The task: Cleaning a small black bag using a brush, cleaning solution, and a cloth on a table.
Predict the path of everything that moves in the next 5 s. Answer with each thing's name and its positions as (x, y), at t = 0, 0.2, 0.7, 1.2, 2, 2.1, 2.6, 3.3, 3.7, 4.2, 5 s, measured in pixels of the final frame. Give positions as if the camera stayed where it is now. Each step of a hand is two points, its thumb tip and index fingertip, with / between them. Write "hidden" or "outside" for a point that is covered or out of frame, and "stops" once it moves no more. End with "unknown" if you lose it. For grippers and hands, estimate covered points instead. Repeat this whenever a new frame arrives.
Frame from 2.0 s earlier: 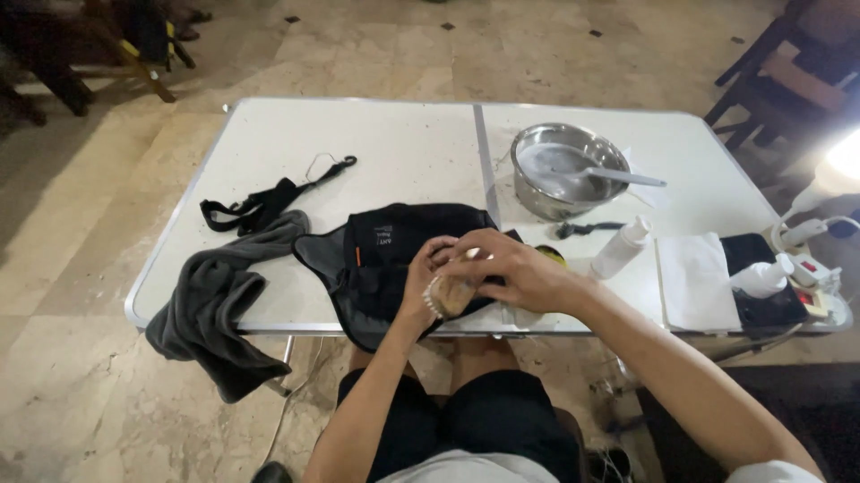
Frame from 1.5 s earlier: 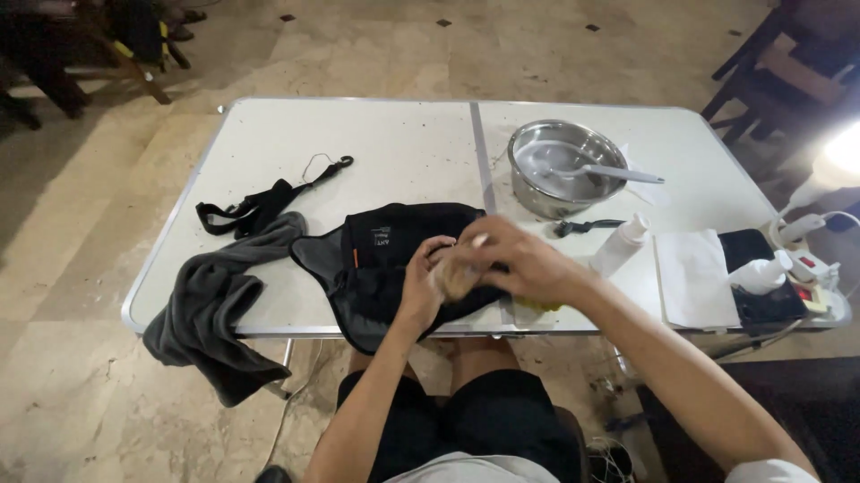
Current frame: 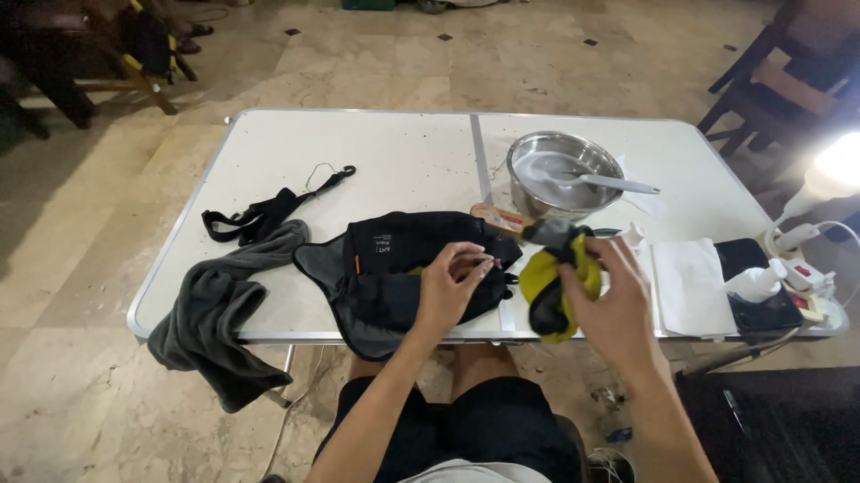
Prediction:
yellow and grey cloth: (556, 279) (500, 274) (523, 263) (511, 263) (508, 253) (502, 257) (517, 257) (516, 255) (516, 257) (516, 257) (530, 248)
left hand: (493, 267)/(483, 250) (513, 285)/(513, 269) (519, 294)/(533, 275) (507, 280)/(518, 257) (472, 286)/(469, 246) (478, 276)/(468, 236) (501, 293)/(490, 268) (487, 289)/(485, 277) (485, 287)/(485, 275) (479, 295)/(475, 272) (486, 309)/(485, 275)
right hand: (560, 274)/(575, 249) (470, 289)/(492, 257) (540, 247)/(521, 258) (539, 211)/(517, 259) (556, 221)/(516, 247) (537, 219)/(494, 239) (565, 217)/(514, 247) (564, 218)/(524, 247) (563, 221)/(525, 251) (560, 222)/(526, 256) (583, 208)/(537, 241)

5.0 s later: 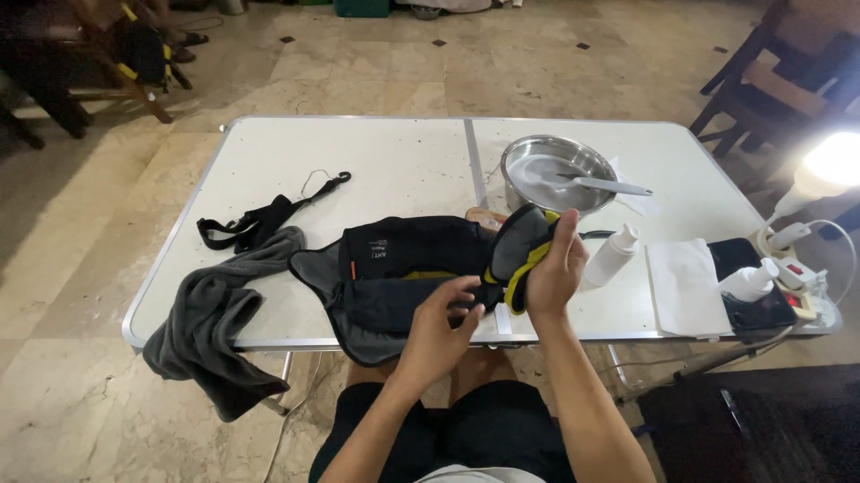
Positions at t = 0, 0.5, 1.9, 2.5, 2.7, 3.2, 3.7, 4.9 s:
yellow and grey cloth: (521, 251) (510, 251) (503, 257) (538, 252) (492, 261) (539, 259) (536, 257) (460, 221)
red and black zipper pull: hidden hidden hidden (472, 266) (470, 268) (465, 273) (476, 285) hidden
left hand: (479, 312)/(478, 278) (494, 280)/(508, 264) (494, 290)/(497, 279) (463, 280)/(464, 270) (491, 289)/(492, 276) (454, 288)/(465, 310) (458, 292)/(459, 317) (446, 304)/(438, 303)
right hand: (572, 210)/(528, 244) (547, 211)/(506, 241) (529, 218)/(508, 263) (584, 215)/(540, 220) (523, 226)/(503, 254) (578, 216)/(559, 254) (579, 248)/(546, 219) (435, 235)/(447, 226)

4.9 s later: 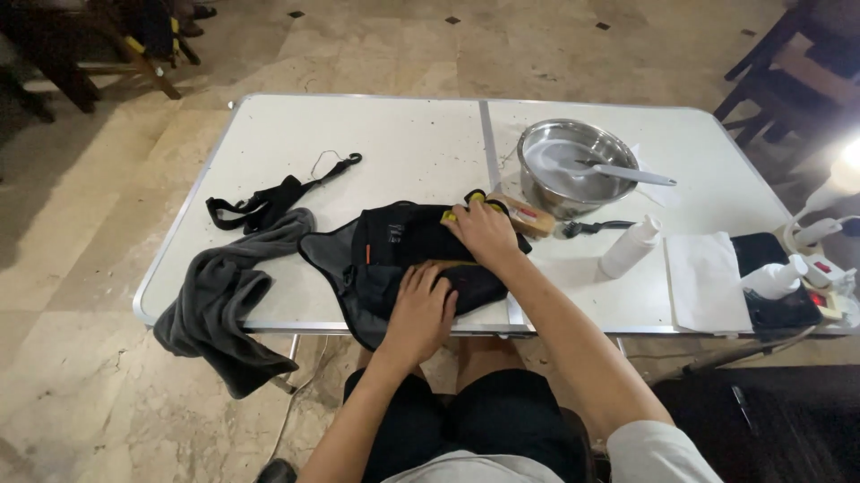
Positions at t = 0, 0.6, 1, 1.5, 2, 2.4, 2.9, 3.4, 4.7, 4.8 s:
yellow and grey cloth: (473, 208) (527, 206) (547, 242) (549, 243) (551, 255) stops
small black bag: (433, 259) (433, 259) (433, 259) (433, 259) (428, 264) (424, 261) (423, 257) (423, 257) (393, 264) (392, 266)
left hand: (457, 292)/(449, 291) (450, 284)/(449, 283) (366, 200)/(363, 193) (354, 211)/(346, 190) (375, 276)/(374, 256) (349, 283)/(349, 258) (336, 262)/(336, 245) (338, 278)/(332, 256) (348, 288)/(345, 267) (348, 289)/(347, 271)
right hand: (447, 221)/(459, 213) (520, 215)/(525, 205) (528, 251)/(534, 239) (528, 252)/(534, 238) (490, 274)/(491, 256) (486, 273)/(489, 263) (497, 264)/(494, 255) (512, 263)/(498, 252) (359, 287)/(354, 274) (359, 288)/(355, 271)

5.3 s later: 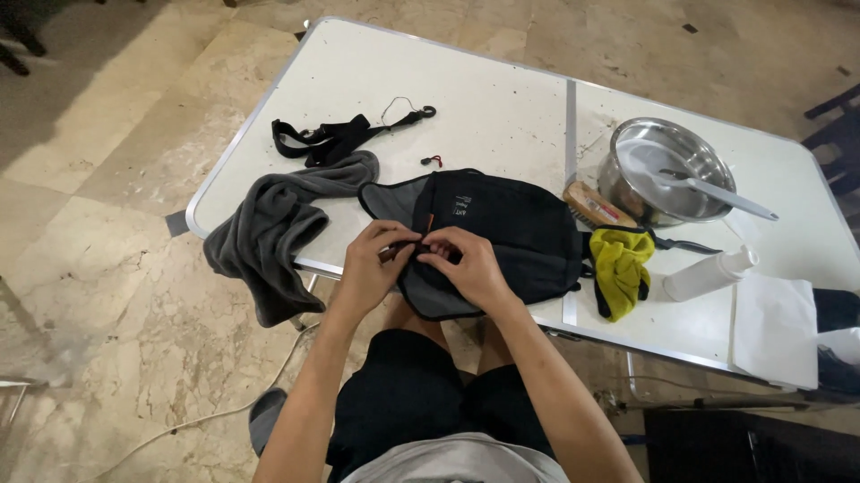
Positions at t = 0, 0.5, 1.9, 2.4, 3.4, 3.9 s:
small black bag: (499, 239) (500, 240) (500, 238) (501, 240) (499, 234) (528, 156)
red and black zipper pull: (413, 246) (414, 249) (396, 235) (370, 218) (450, 160) (450, 160)
left hand: (412, 245)/(421, 237) (412, 248)/(422, 240) (399, 230)/(400, 225) (356, 212)/(357, 209) (526, 308)/(539, 254) (505, 132)/(507, 127)
right hand: (422, 255)/(423, 239) (424, 260)/(425, 250) (423, 255)/(420, 249) (423, 256)/(420, 250) (580, 279)/(577, 265) (587, 261)/(596, 244)

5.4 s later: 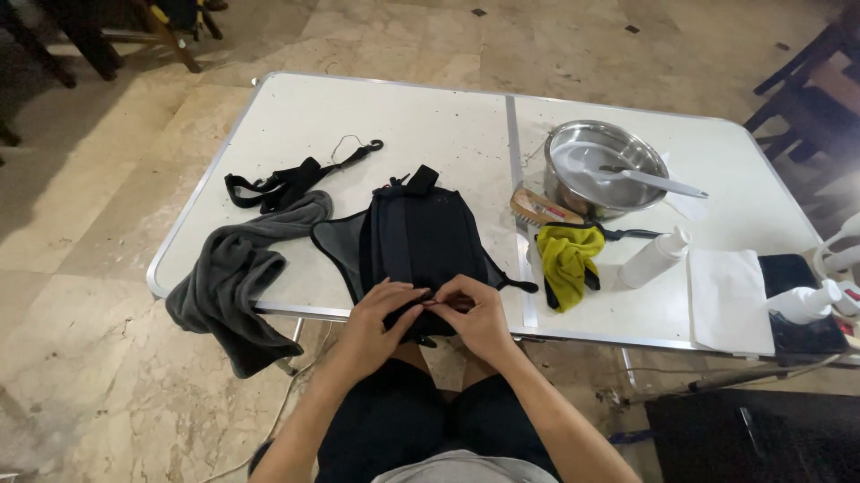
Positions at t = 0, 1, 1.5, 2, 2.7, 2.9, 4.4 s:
small black bag: (422, 252) (422, 253) (423, 258) (454, 274) (317, 112) (322, 155) (305, 152)
grey cloth with black trim: (344, 246) (344, 246) (335, 234) (417, 235) (271, 159) (242, 143) (242, 143)
red and black zipper pull: (430, 302) (428, 283) (500, 257) (484, 255) (364, 91) (361, 120) (448, 229)
left hand: (423, 310)/(425, 294) (429, 282)/(427, 270) (399, 251)/(348, 221) (433, 264)/(428, 227) (280, 95)/(269, 60) (295, 140)/(268, 113) (449, 241)/(451, 222)
right hand: (430, 303)/(434, 299) (427, 289)/(426, 280) (480, 246)/(483, 245) (484, 255)/(483, 252) (365, 96)/(364, 94) (364, 117)/(368, 118) (451, 224)/(451, 226)

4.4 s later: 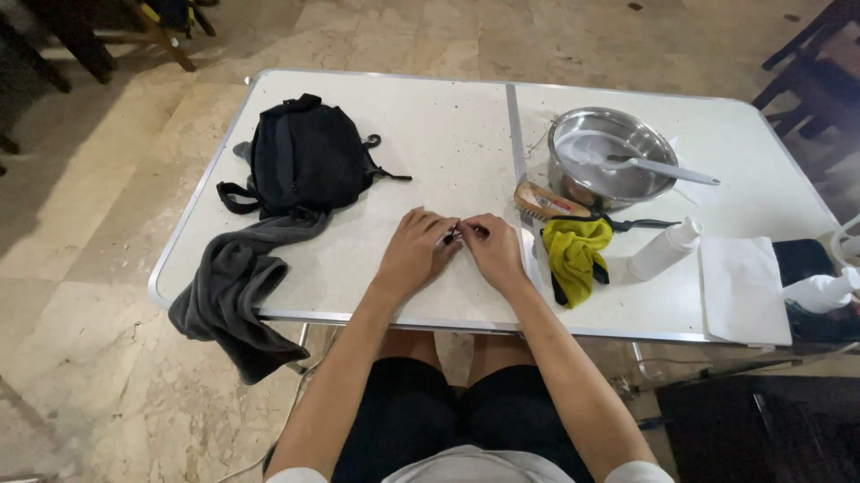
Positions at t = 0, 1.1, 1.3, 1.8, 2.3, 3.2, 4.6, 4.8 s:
wooden scrub brush: (550, 203) (550, 203) (550, 203) (550, 203) (550, 203) (550, 203) (589, 132) (610, 116)
white cleaning solution bottle: (664, 250) (705, 230) (550, 239) (468, 257) (465, 254) (637, 256) stops
red and black zipper pull: (458, 231) (456, 251) (454, 250) (451, 251) (448, 254) (456, 248) stops
left hand: (459, 243)/(460, 223) (453, 265)/(447, 255) (452, 263)/(445, 256) stops
right hand: (461, 226)/(461, 227) (677, 215)/(738, 210) (532, 242)/(554, 197) (470, 277)/(458, 241) (471, 276)/(459, 237) (639, 208)/(669, 186) (588, 142)/(598, 127) (606, 105)/(622, 93)

